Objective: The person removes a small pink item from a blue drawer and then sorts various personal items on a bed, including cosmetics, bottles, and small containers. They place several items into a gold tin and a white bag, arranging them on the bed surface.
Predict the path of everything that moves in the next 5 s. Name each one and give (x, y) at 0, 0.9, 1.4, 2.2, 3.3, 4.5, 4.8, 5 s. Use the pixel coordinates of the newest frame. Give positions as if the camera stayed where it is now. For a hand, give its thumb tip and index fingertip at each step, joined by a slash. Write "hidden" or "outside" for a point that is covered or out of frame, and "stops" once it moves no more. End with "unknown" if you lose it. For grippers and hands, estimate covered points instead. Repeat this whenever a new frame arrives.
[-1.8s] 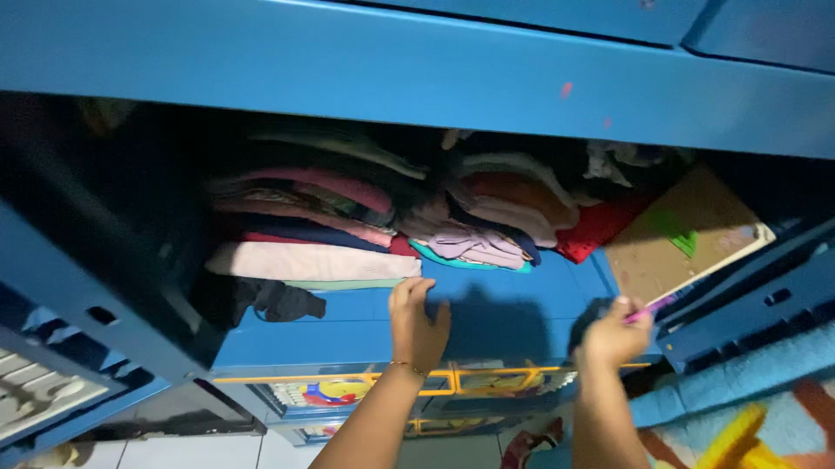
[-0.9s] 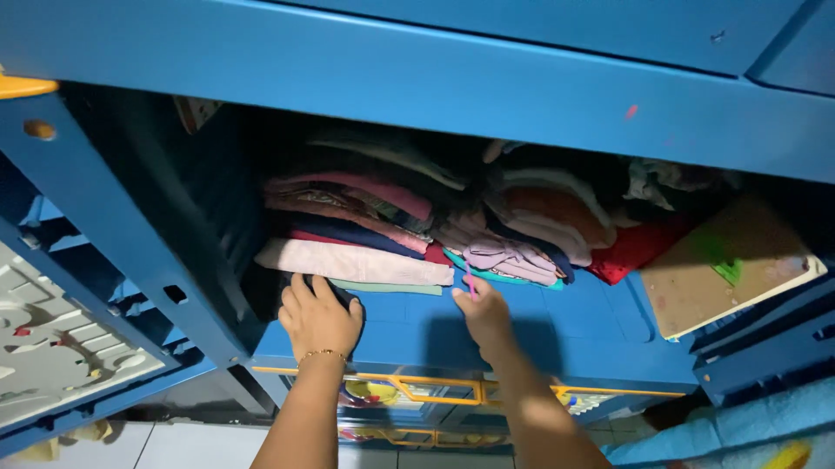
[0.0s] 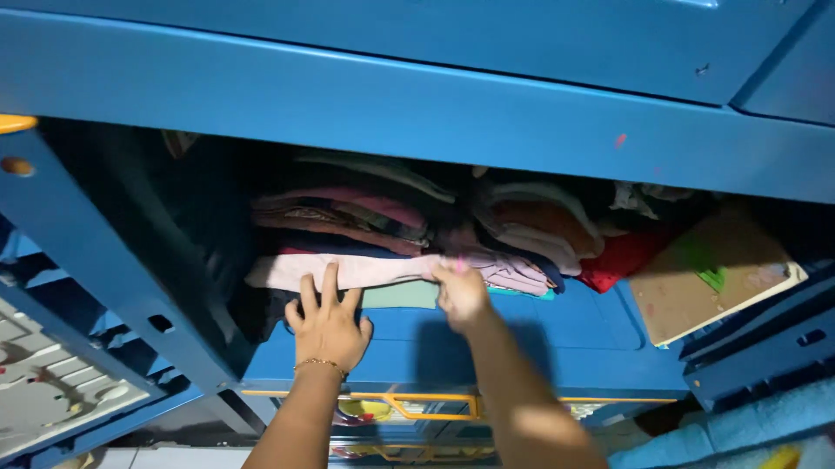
thin pink stick tool: (458, 266) hidden hidden (499, 283) (577, 279) outside hidden hidden
folded mint green cloth: (398, 296) (393, 268) (417, 281) (417, 281) hidden hidden hidden hidden
left hand: (362, 322)/(358, 291) (376, 310)/(381, 284) (375, 310)/(373, 282) (383, 313)/(373, 302) (483, 325)/(467, 276) outside unknown
right hand: (430, 265)/(431, 269) (414, 254)/(421, 253) (448, 287)/(448, 272) (492, 283)/(494, 289) (567, 286)/(565, 268) outside unknown

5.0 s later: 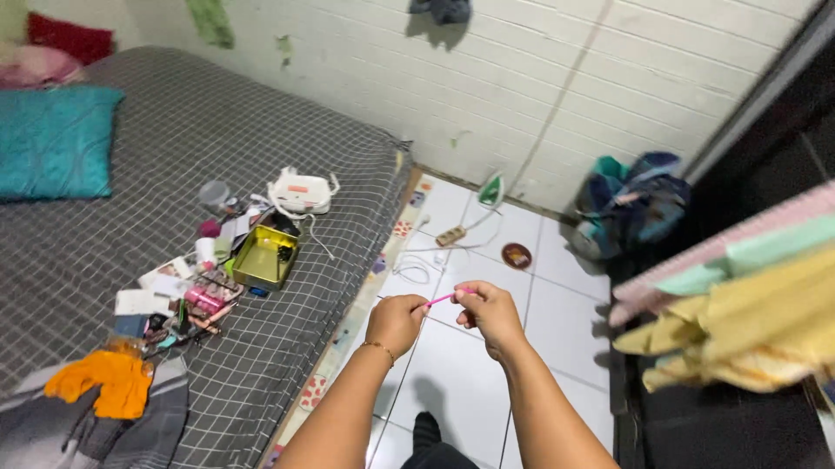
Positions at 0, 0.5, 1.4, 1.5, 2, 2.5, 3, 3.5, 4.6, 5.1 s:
thin pink stick tool: (442, 298) (407, 233) (271, 199) (263, 199) (259, 186) (245, 206) (230, 238) hidden (188, 196) (219, 203)
left hand: (425, 309)/(431, 307) (404, 253)/(407, 251) (245, 227)/(240, 235) (233, 236)/(236, 231) (215, 223)/(203, 228) (240, 256)/(227, 265) (244, 273)/(229, 282) (228, 302)/(214, 312) (222, 232)/(220, 229) (233, 231)/(233, 224)
right hand: (457, 293)/(456, 291) (403, 233)/(402, 234) (269, 198)/(262, 198) (262, 202)/(254, 200) (257, 193)/(251, 193) (245, 213)/(244, 219) (232, 248)/(231, 248) (208, 274)/(210, 277) (190, 203)/(199, 207) (218, 212)/(216, 216)

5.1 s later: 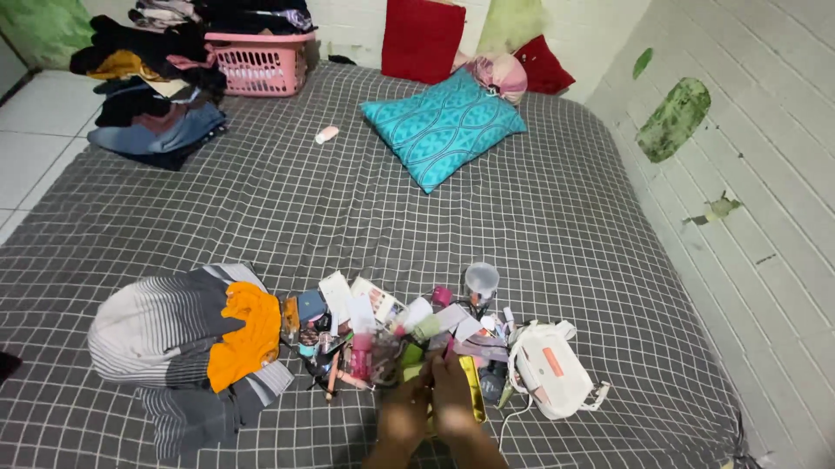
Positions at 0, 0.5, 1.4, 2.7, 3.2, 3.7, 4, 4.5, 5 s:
thin pink stick tool: (449, 349) (465, 383) (489, 396) (421, 421) (419, 411) (458, 354) (488, 311) (474, 312) (442, 334)
gold rectangular tin: (444, 392) (444, 392) (439, 392) (427, 413) (432, 406) (439, 380) (443, 362) (441, 332) (442, 334)
black makeup brush: hidden hidden (437, 405) (417, 439) (421, 429) (458, 355) (486, 301) (466, 299) (432, 330)
black hair claw clip: hidden hidden (461, 401) hidden hidden hidden (466, 375) (465, 336) hidden
left hand: (424, 389)/(434, 376) (422, 419)/(416, 400) (417, 425)/(403, 396) (393, 413)/(387, 385) (404, 407)/(398, 382) unknown
right hand: (436, 357)/(429, 359) (454, 398)/(445, 392) (477, 398)/(482, 389) (437, 420)/(435, 414) (433, 407)/(434, 410) (439, 385)/(434, 384) (474, 317)/(470, 323) (473, 321)/(468, 314) (445, 358)/(454, 320)

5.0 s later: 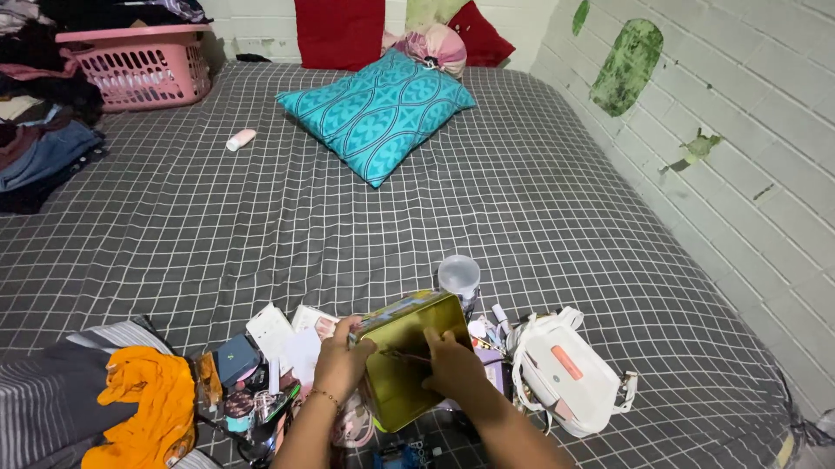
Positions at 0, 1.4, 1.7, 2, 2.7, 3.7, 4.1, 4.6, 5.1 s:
thin pink stick tool: (415, 358) (440, 395) (415, 394) (426, 380) (460, 338) (451, 341) (442, 396) (442, 400) (446, 393)
gold rectangular tin: (412, 361) (337, 294) (302, 326) (289, 345) (325, 342) (325, 347) (305, 356) stops
lime green small bottle: (388, 410) (388, 410) (388, 410) (397, 409) (442, 356) (357, 338) (343, 342) (338, 340) (343, 334)
black makeup brush: (402, 354) (432, 387) (408, 385) (406, 381) (450, 322) (444, 333) (436, 391) (437, 392) (441, 386)
left hand: (370, 345)/(365, 324) (344, 349)/(275, 314) (268, 355)/(218, 355) (248, 367)/(202, 369) (285, 355)/(244, 349) (287, 357)/(242, 359) (258, 370)/(223, 372) (258, 374)/(226, 378) (263, 371)/(229, 378)
right hand: (424, 391)/(427, 335) (432, 422)/(444, 413) (406, 409)/(412, 405) (406, 411)/(413, 402) (447, 348)/(456, 357) (439, 361)/(441, 359) (443, 423)/(443, 418) (443, 420)/(445, 412) (449, 413)/(442, 399)

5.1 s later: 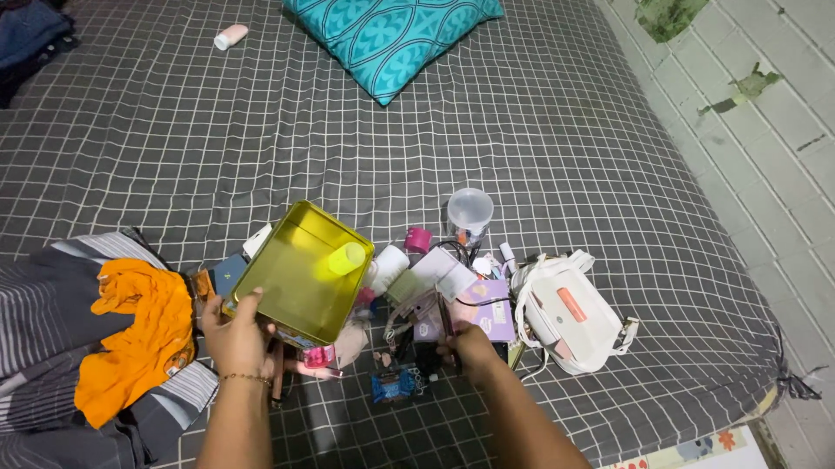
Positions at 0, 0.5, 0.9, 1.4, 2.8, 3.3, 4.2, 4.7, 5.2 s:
gold rectangular tin: (303, 274) (253, 275) (255, 278) (220, 302) (265, 300) (193, 320) (188, 325) (252, 304) (295, 326)
lime green small bottle: (344, 259) (292, 254) (293, 254) (266, 269) (302, 285) (236, 295) (229, 298) (284, 291) (346, 307)
white pump bottle: (386, 268) (386, 268) (386, 268) (388, 262) (300, 253) (221, 274) (214, 280) (278, 260) (342, 273)
pink bottle with pink cap: (318, 356) (318, 356) (318, 356) (318, 356) (318, 356) (318, 356) (312, 347) (328, 282) (280, 296)
black makeup brush: (444, 318) (446, 321) hidden hidden hidden (432, 333) stops
left hand: (260, 291)/(223, 296) (212, 302)/(177, 321) (212, 310)/(180, 325) (156, 336)/(127, 344) (204, 318)/(183, 314) (138, 348)/(110, 353) (130, 354)/(106, 362) (199, 326)/(172, 326) (249, 333)/(224, 324)
right hand: (448, 343)/(442, 330) (451, 341)/(452, 338) (423, 306)/(418, 295) (382, 287)/(358, 272) (314, 252)/(307, 223) (337, 302)/(334, 293) (332, 344)/(326, 346) (312, 326)/(341, 235) (268, 305)/(280, 274)

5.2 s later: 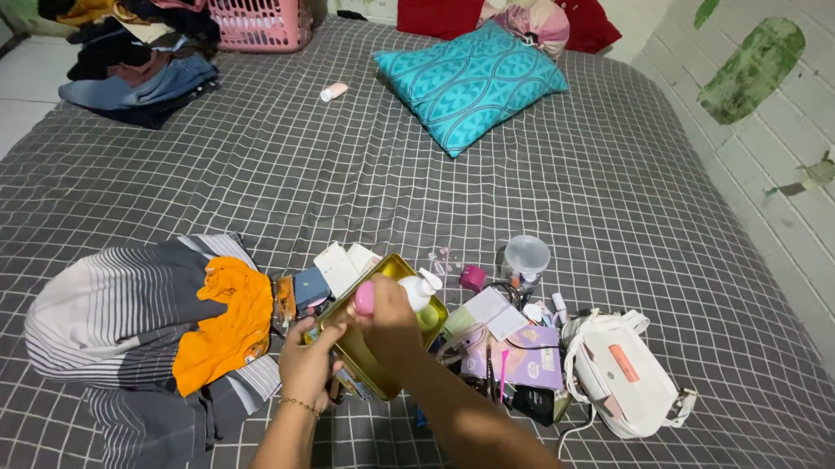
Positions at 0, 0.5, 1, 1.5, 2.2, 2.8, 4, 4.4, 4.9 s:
gold rectangular tin: (376, 328) (356, 310) (383, 314) (394, 314) (398, 309) (395, 314) (306, 316) (196, 359) (189, 373)
lime green small bottle: (425, 317) (392, 302) (416, 309) (430, 311) (489, 344) stops
white pump bottle: (415, 292) (376, 282) (406, 285) (415, 286) (416, 285) (408, 285) (327, 284) (217, 316) (209, 328)
pink bottle with pink cap: (367, 301) (340, 285) (374, 285) (382, 287) (385, 285) (377, 290) (295, 280) (177, 325) (169, 340)
small jar with magenta lid: (472, 278) (472, 278) (472, 278) (472, 278) (472, 278) (474, 267) (289, 321) (183, 369) (176, 382)
left hand: (341, 326)/(318, 318) (317, 320)/(297, 321) (347, 319)/(327, 316) (357, 315)/(337, 314) (365, 316)/(345, 320) (359, 325)/(349, 330) (270, 355)/(256, 358) (166, 410)/(161, 415) (158, 427)/(154, 429)
right hand: (355, 307)/(370, 283) (430, 291)/(428, 286) (418, 317)/(431, 305) (447, 305)/(445, 309) (506, 333)/(504, 336) (478, 273)/(474, 269) (362, 301)/(361, 301) (340, 323)/(338, 317) (285, 327)/(273, 311)

